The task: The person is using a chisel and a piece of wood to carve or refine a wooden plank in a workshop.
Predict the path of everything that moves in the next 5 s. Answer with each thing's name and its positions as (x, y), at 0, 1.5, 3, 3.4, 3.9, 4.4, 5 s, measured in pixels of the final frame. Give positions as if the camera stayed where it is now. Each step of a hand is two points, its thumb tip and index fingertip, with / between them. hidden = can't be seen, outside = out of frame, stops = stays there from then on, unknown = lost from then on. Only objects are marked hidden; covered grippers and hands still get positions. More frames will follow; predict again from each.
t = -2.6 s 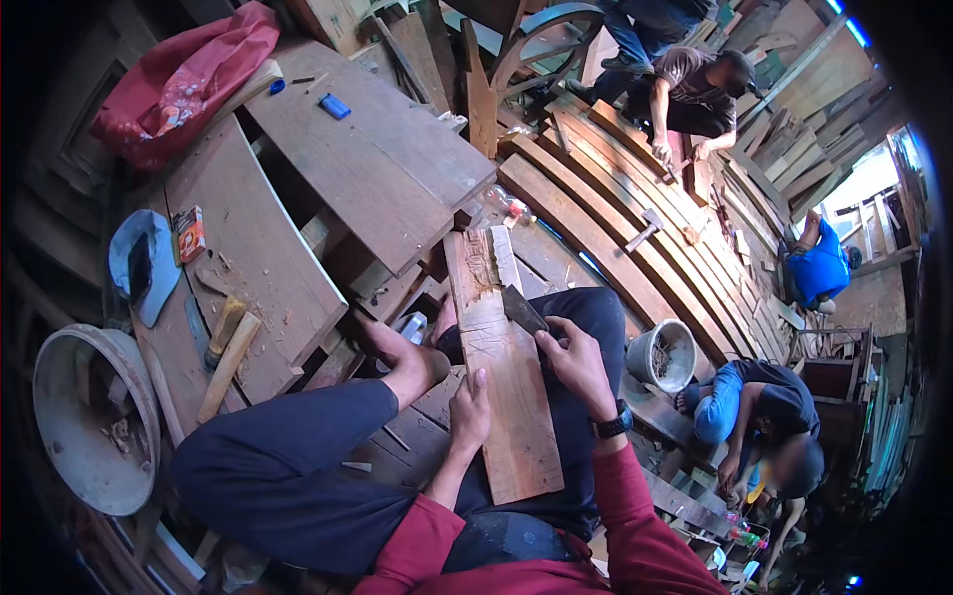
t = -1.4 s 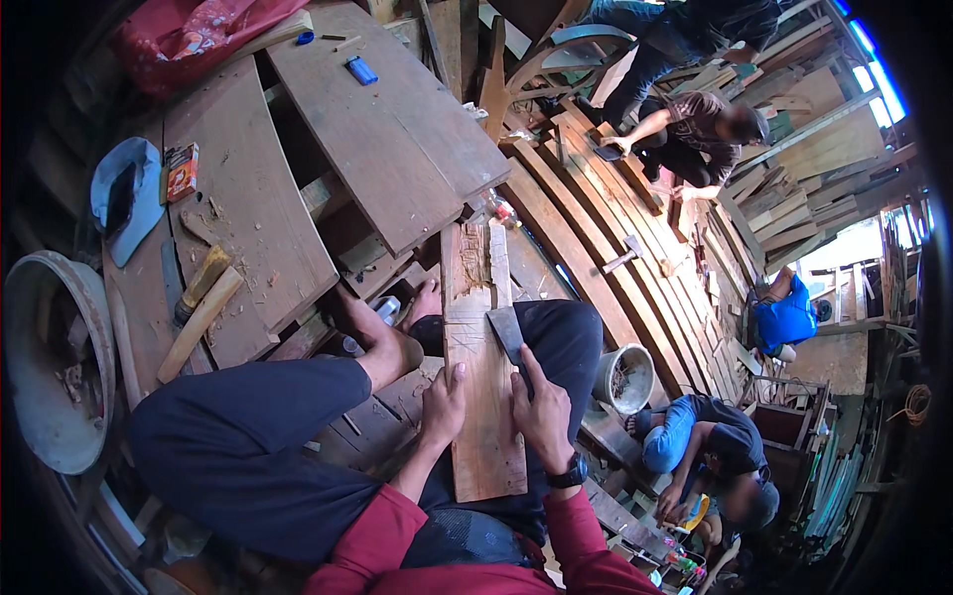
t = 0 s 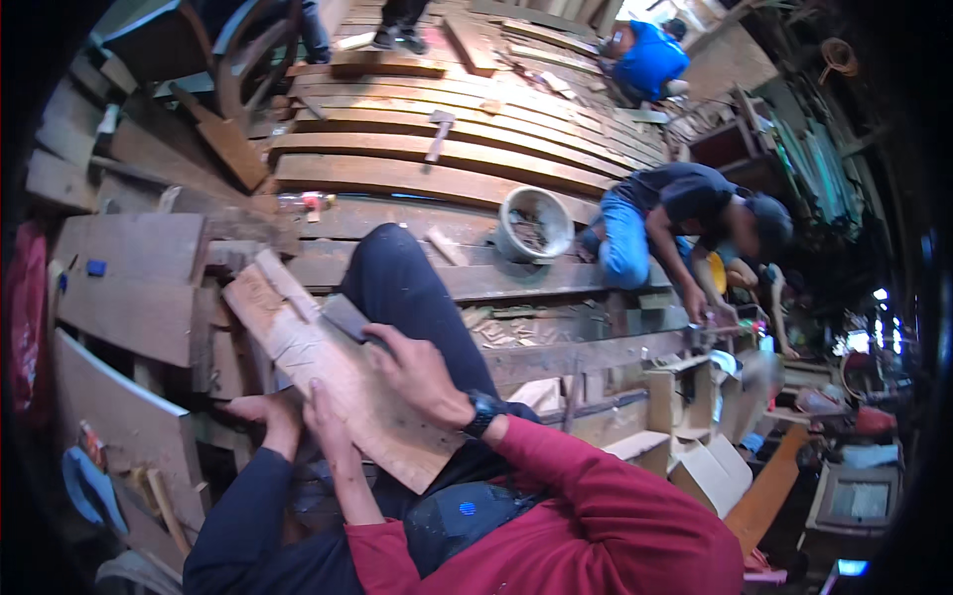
notched wooden plank: (345, 375) (356, 360) (354, 344) (364, 348) (362, 350) (351, 349) (332, 343)
wide flat metal chisel: (351, 321) (414, 286) (414, 242) (400, 245) (354, 361) (346, 373) (323, 375)
left hand: (317, 380)/(329, 373) (392, 382)/(378, 369) (355, 368)/(351, 358) (392, 373)/(387, 363) (382, 377)/(384, 363) (379, 364)/(383, 351) (372, 359)/(384, 360)
right hand: (381, 348)/(377, 325) (445, 314)/(436, 295) (451, 273)/(439, 259) (443, 277)/(420, 260) (410, 374)/(381, 360) (410, 392)/(370, 392) (387, 382)/(341, 390)

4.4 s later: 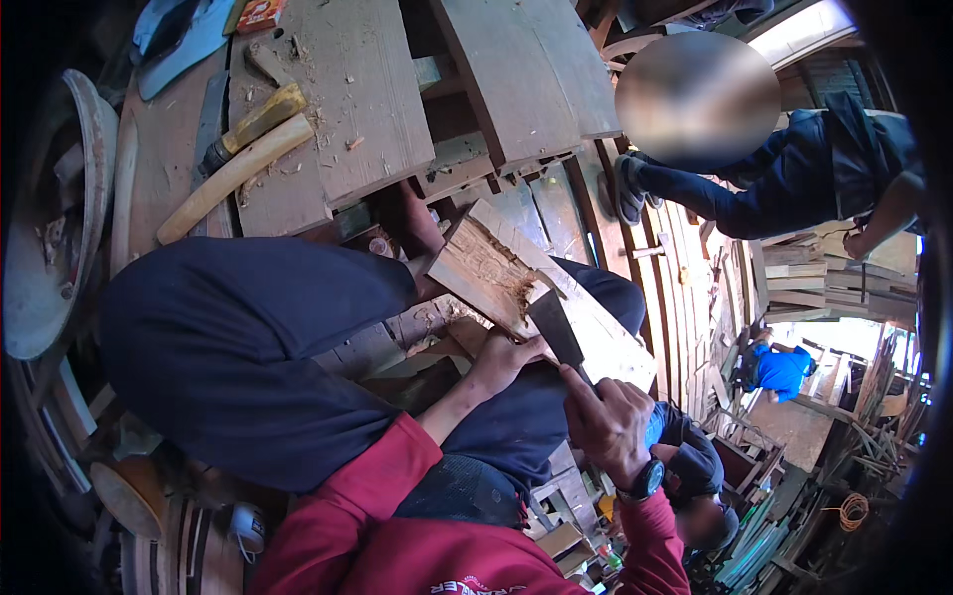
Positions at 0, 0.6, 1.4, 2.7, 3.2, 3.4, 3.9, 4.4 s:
notched wooden plank: (533, 302) (535, 284) (532, 284) (532, 283) (532, 287) (532, 285) (549, 302) (564, 311)
wide flat metal chisel: (557, 330) (553, 314) (550, 312) (547, 311) (541, 314) (539, 316) (638, 265) hidden
left hand: (541, 337)/(546, 332) (548, 332)/(547, 340) (550, 334)/(548, 329) (549, 327)/(550, 330) (549, 325)/(552, 330) (551, 323)/(552, 328) (546, 324)/(546, 316) (527, 314)/(523, 319)
right hand: (577, 393)/(566, 366) (585, 376)/(564, 345) (584, 374)/(564, 341) (570, 360)/(565, 340) (572, 370)/(556, 343) (571, 370)/(554, 342) (654, 308)/(648, 295) (710, 346)/(704, 332)

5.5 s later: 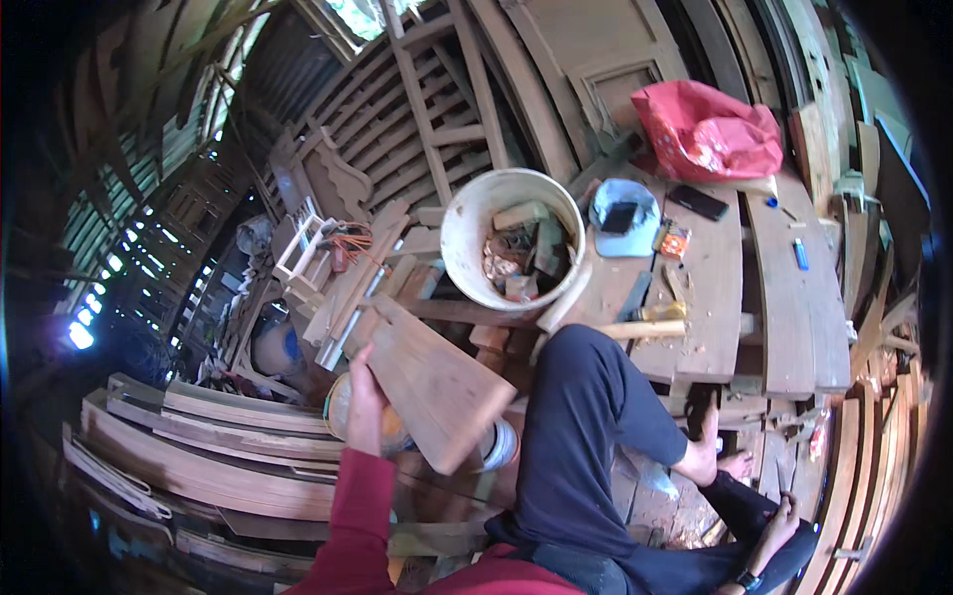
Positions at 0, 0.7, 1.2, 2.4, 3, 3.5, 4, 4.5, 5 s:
notched wooden plank: (432, 384) (436, 383) (456, 384) (455, 392) (454, 389) (460, 385) (416, 380) (305, 261) (747, 308)
wide flat metal chisel: (782, 480) (765, 478) (770, 495) (763, 497) (760, 497) (761, 505) (754, 494) (749, 494) (773, 494)
left hand: (368, 341)/(388, 337) (445, 350)/(447, 357) (431, 348)/(434, 364) (451, 377)/(456, 375) (438, 371)/(442, 364) (440, 371)/(441, 364) (395, 364)/(403, 362) (291, 260)/(278, 248) (730, 327)/(701, 249)
right hand: (786, 494)/(784, 489) (783, 521)/(782, 517) (776, 508)/(775, 506) (769, 508)/(768, 507) (767, 508)/(766, 507) (766, 511)/(765, 510) (762, 507)/(761, 505) (754, 506)/(755, 506) (775, 518)/(776, 513)

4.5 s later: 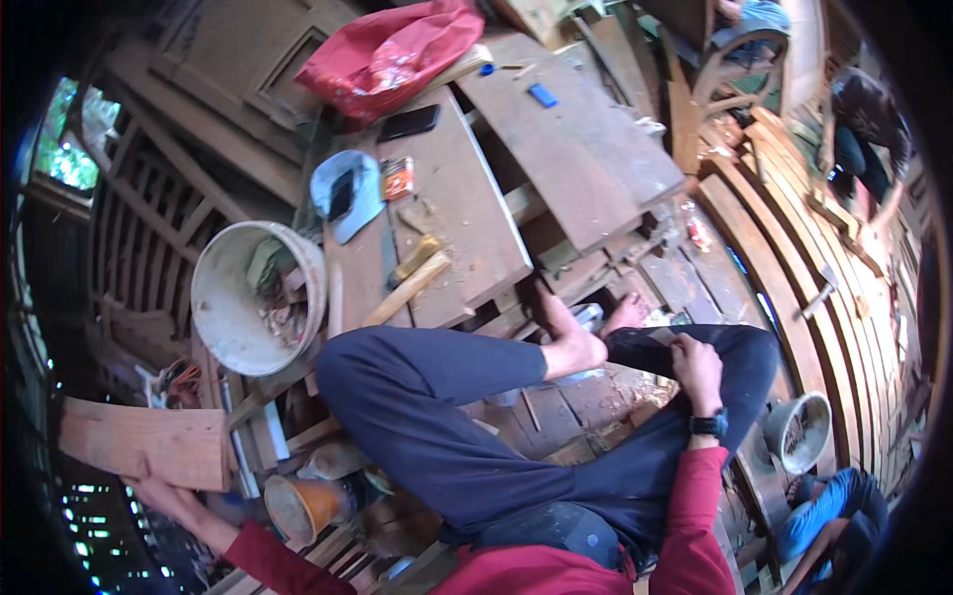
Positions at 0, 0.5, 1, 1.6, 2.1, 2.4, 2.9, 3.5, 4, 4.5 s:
notched wooden plank: (146, 442) (437, 220) (708, 369) (639, 381) (643, 376) (656, 372) stops
wide flat metal chisel: (664, 338) (687, 327) (779, 418) (790, 389) (704, 355) (690, 356) (690, 355) (686, 348) (688, 352) (690, 368)
left hand: (136, 451)/(126, 447) (415, 265)/(345, 202) (688, 408)/(691, 340) (622, 419)/(622, 361) (623, 411)/(621, 354) (640, 415)/(634, 359) (637, 402)/(629, 364) (617, 377)/(629, 377) (622, 378)/(632, 381) (622, 381)/(631, 384)
right hand: (678, 346)/(680, 343) (708, 347)/(706, 341) (783, 448)/(781, 438) (799, 424)/(803, 412) (723, 395)/(722, 380) (707, 391)/(706, 378) (692, 406)/(699, 380) (687, 398)/(698, 370) (684, 403)/(695, 370) (684, 410)/(699, 377)

